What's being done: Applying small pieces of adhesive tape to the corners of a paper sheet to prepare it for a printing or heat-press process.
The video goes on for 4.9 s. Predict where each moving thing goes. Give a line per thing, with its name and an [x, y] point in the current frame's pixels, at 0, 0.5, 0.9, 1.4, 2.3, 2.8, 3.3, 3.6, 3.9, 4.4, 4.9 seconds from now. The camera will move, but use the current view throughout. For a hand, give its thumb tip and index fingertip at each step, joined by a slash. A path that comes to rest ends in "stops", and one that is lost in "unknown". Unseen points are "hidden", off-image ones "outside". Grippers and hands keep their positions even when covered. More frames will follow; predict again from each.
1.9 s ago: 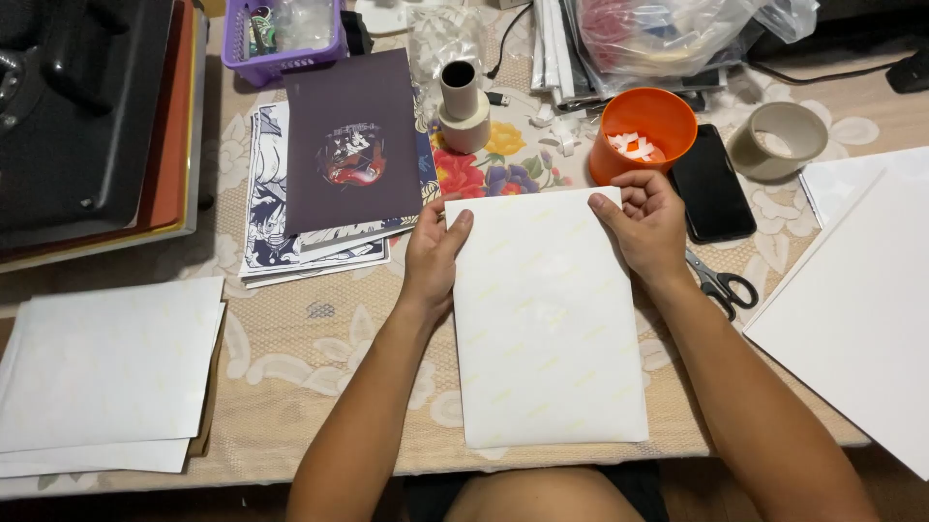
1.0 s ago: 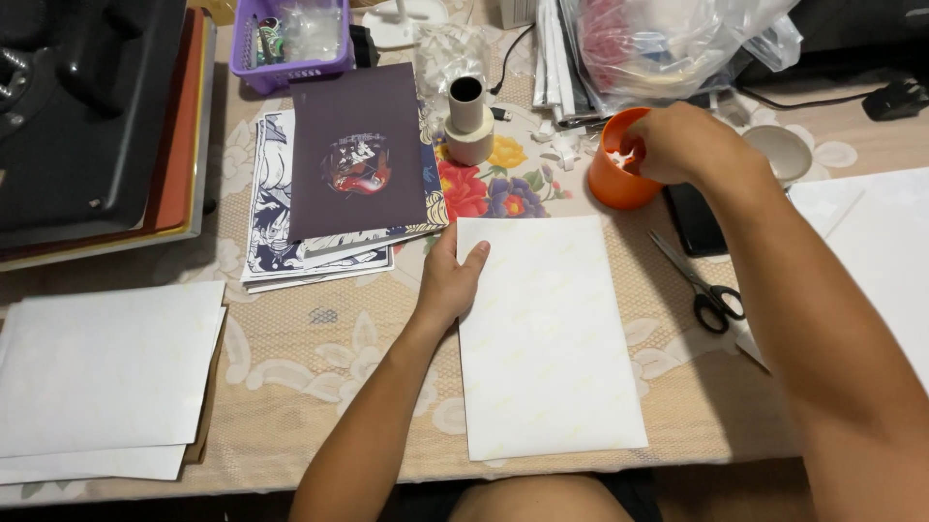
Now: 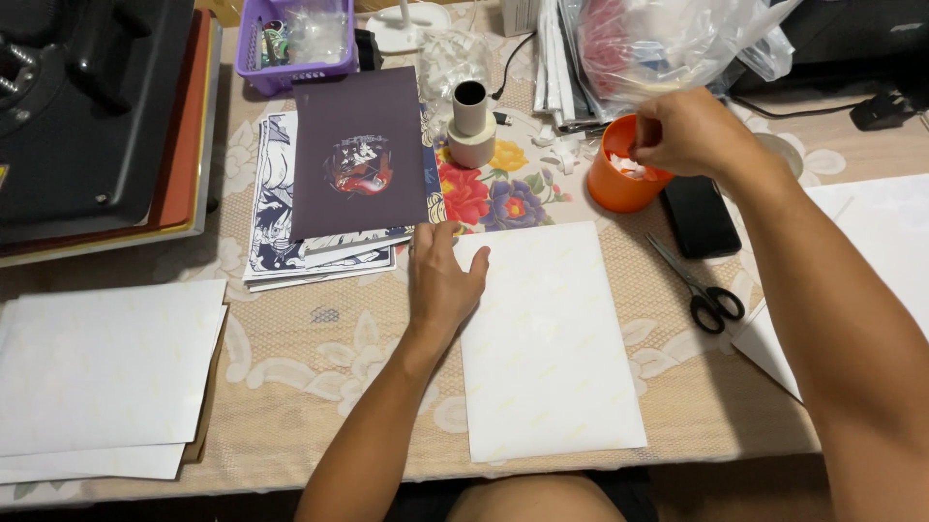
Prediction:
small white tape piece: [634, 155] [600, 176] [595, 205] [576, 212] [589, 214] [616, 240] [639, 218] [657, 204] [652, 207] [625, 229] [624, 244]
left hand: [483, 251]/[459, 227] [584, 224]/[580, 192] [581, 222]/[581, 227] [570, 220]/[580, 219] [576, 214]/[587, 219] [532, 165]/[535, 171] [539, 223]/[523, 206] [512, 294]/[504, 232] [512, 298]/[504, 229] [513, 293]/[507, 225] [486, 246]/[467, 214]
right hand: [647, 154]/[653, 155] [623, 169]/[643, 153] [618, 186]/[615, 171] [584, 219]/[583, 202] [599, 213]/[603, 203] [634, 221]/[622, 244] [657, 205]/[620, 224] [670, 197]/[616, 219] [661, 200]/[606, 224] [639, 219]/[607, 232] [642, 225]/[605, 236]

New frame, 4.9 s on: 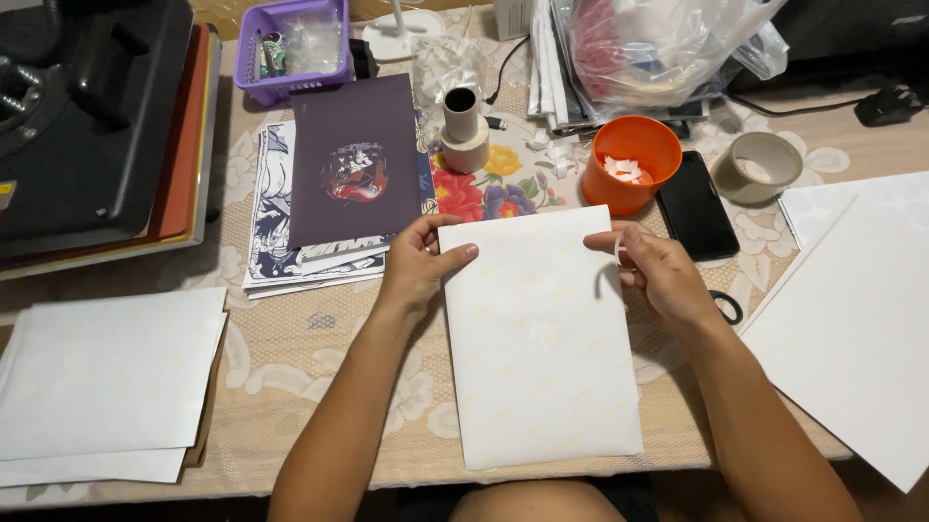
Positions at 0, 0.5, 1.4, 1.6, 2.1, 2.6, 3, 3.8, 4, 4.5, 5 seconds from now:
white transfer paper sheet: [539, 336] [540, 331] [534, 306] [545, 317] [537, 328] stops
small white tape piece: [618, 249] [623, 251] [627, 257] [657, 253] [608, 249] [499, 177] [485, 199] [493, 204] [499, 202] [488, 204] [489, 203]
left hand: [478, 253]/[460, 221] [464, 235]/[454, 215] [463, 220]/[460, 196] [465, 218]/[463, 196] [480, 232]/[479, 216] [477, 230]/[476, 215] stops
right hand: [635, 231]/[600, 242] [641, 230]/[604, 231] [644, 235]/[595, 247] [669, 222]/[600, 248] [611, 235]/[612, 219] [494, 163]/[492, 161] [479, 189]/[478, 182] [500, 198]/[487, 193] [505, 193]/[493, 187] [493, 197]/[481, 191] [496, 182]/[480, 186]

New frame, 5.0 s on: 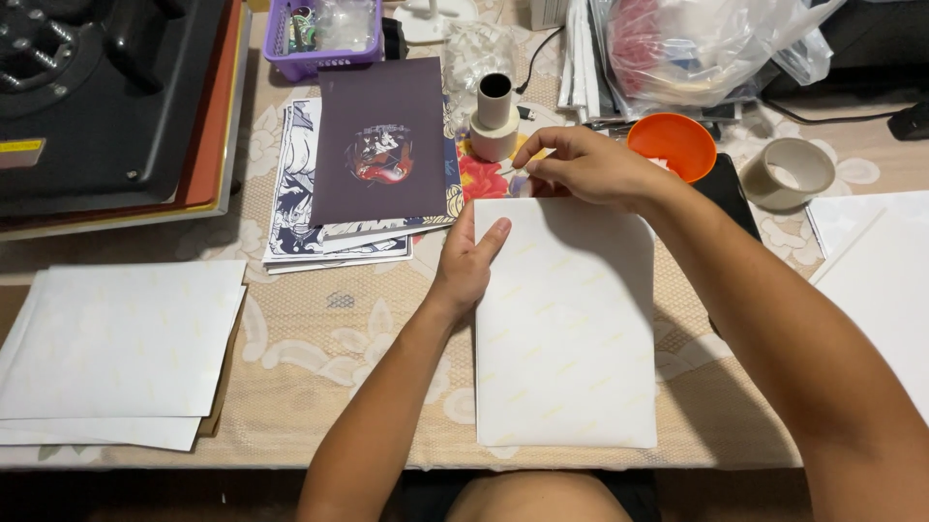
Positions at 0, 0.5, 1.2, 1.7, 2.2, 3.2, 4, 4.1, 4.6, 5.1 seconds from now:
small white tape piece: hidden hidden hidden hidden hidden hidden [630, 164] [598, 202] [557, 255] [552, 255]
left hand: [504, 218]/[504, 203] [511, 217]/[510, 200] [514, 221]/[515, 205] [502, 220]/[497, 197] [504, 231]/[482, 208] [485, 231]/[498, 219] [511, 224]/[504, 214] [537, 232]/[532, 221] [550, 262]/[551, 249] [546, 263]/[537, 239]
right hand: [532, 167]/[514, 171] [526, 210]/[504, 182] [528, 222]/[513, 196] [561, 129]/[560, 118] [664, 174]/[648, 147] [661, 171]/[656, 162] [646, 164]/[640, 142] [610, 205]/[605, 187] [570, 249]/[563, 241] [567, 254]/[558, 249]

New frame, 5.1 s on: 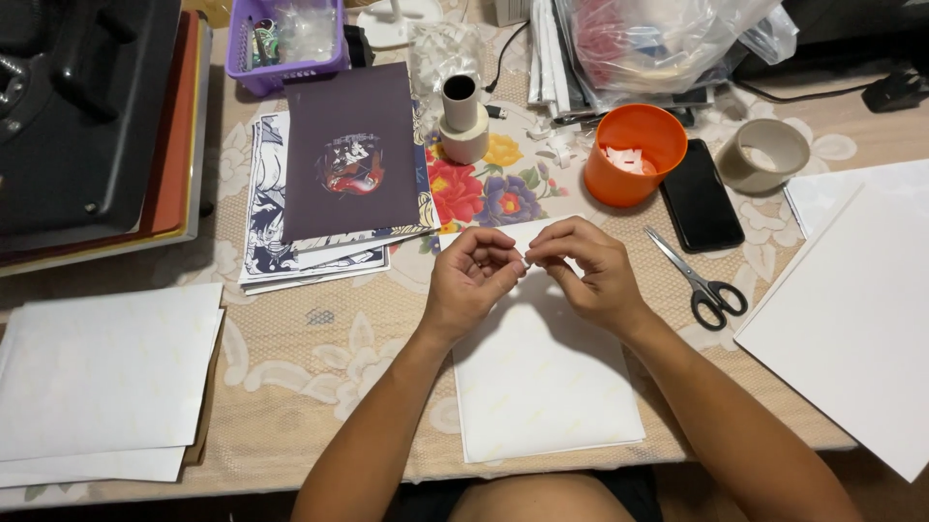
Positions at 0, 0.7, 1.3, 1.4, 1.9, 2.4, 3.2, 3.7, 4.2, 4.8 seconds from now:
small white tape piece: [524, 260] [528, 259] [602, 199] [609, 194] [612, 189] [607, 194] [585, 149] [575, 182] [562, 188] [563, 191]
left hand: [520, 267]/[510, 244] [523, 267]/[510, 248] [517, 140]/[511, 105] [515, 139]/[518, 111] [514, 283]/[514, 219] [513, 284]/[518, 221] [548, 227]/[557, 200] stops
right hand: [539, 257]/[529, 254] [533, 260]/[530, 251] [618, 187]/[590, 218] [629, 183]/[595, 216] [628, 175]/[598, 208] [620, 185]/[581, 216] [592, 146]/[587, 137] [582, 180]/[577, 173] [568, 189]/[566, 178] [572, 185]/[567, 178]

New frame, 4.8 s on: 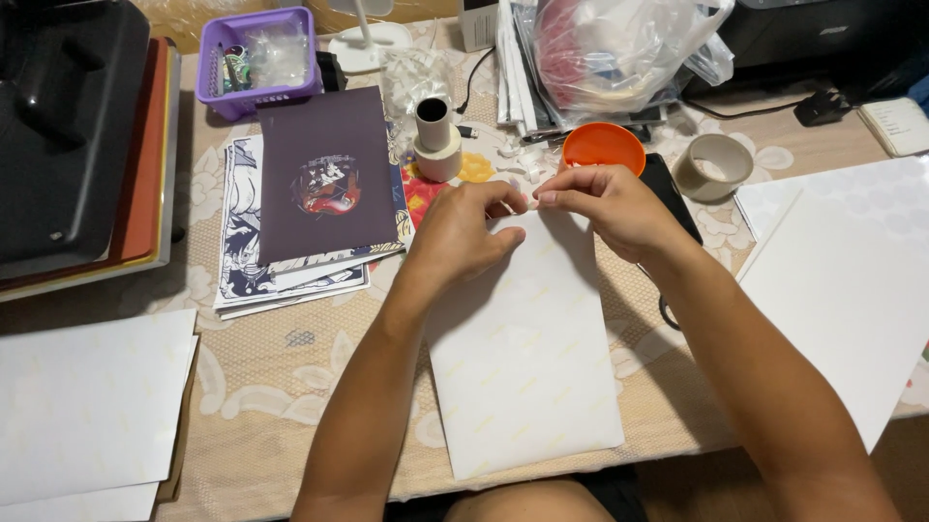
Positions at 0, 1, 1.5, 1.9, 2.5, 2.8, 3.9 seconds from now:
white transfer paper sheet: [523, 341] [517, 339] [520, 340] [519, 342] [523, 337] [520, 326] [519, 263]
left hand: [517, 237]/[524, 214] [518, 237]/[525, 212] [519, 234]/[526, 210] [480, 242]/[473, 196] [462, 239]/[462, 209] [461, 217]/[461, 192] [377, 291]/[353, 268]
right hand: [540, 198]/[536, 191] [543, 198]/[534, 181] [546, 228]/[536, 182] [552, 217]/[546, 179] [557, 212]/[559, 182] [554, 204]/[562, 175] [625, 270]/[641, 232]

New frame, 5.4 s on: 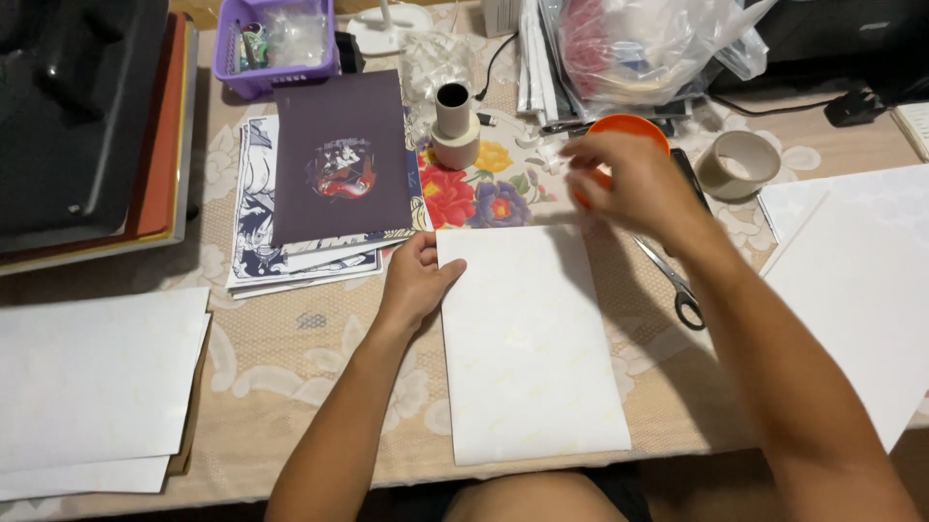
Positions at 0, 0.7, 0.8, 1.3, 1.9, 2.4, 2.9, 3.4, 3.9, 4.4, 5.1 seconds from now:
small white tape piece: hidden hidden hidden hidden [601, 163] [621, 135] [515, 257] [514, 268] [511, 272] stops
left hand: [467, 267]/[452, 241] [465, 265]/[450, 241] [463, 269]/[445, 244] [460, 270]/[427, 242] [465, 270]/[436, 244] [459, 258]/[441, 240] [507, 276]/[495, 240] [500, 280]/[489, 248] [502, 284]/[482, 245] stops
right hand: [572, 185]/[565, 159] [621, 173]/[609, 160] [623, 176]/[612, 163] [621, 170]/[616, 163] [615, 166]/[616, 154] [638, 138]/[625, 135] [532, 250]/[523, 240] [530, 258]/[519, 252] [530, 260]/[516, 259] [529, 262]/[517, 263] [508, 280]/[504, 266]

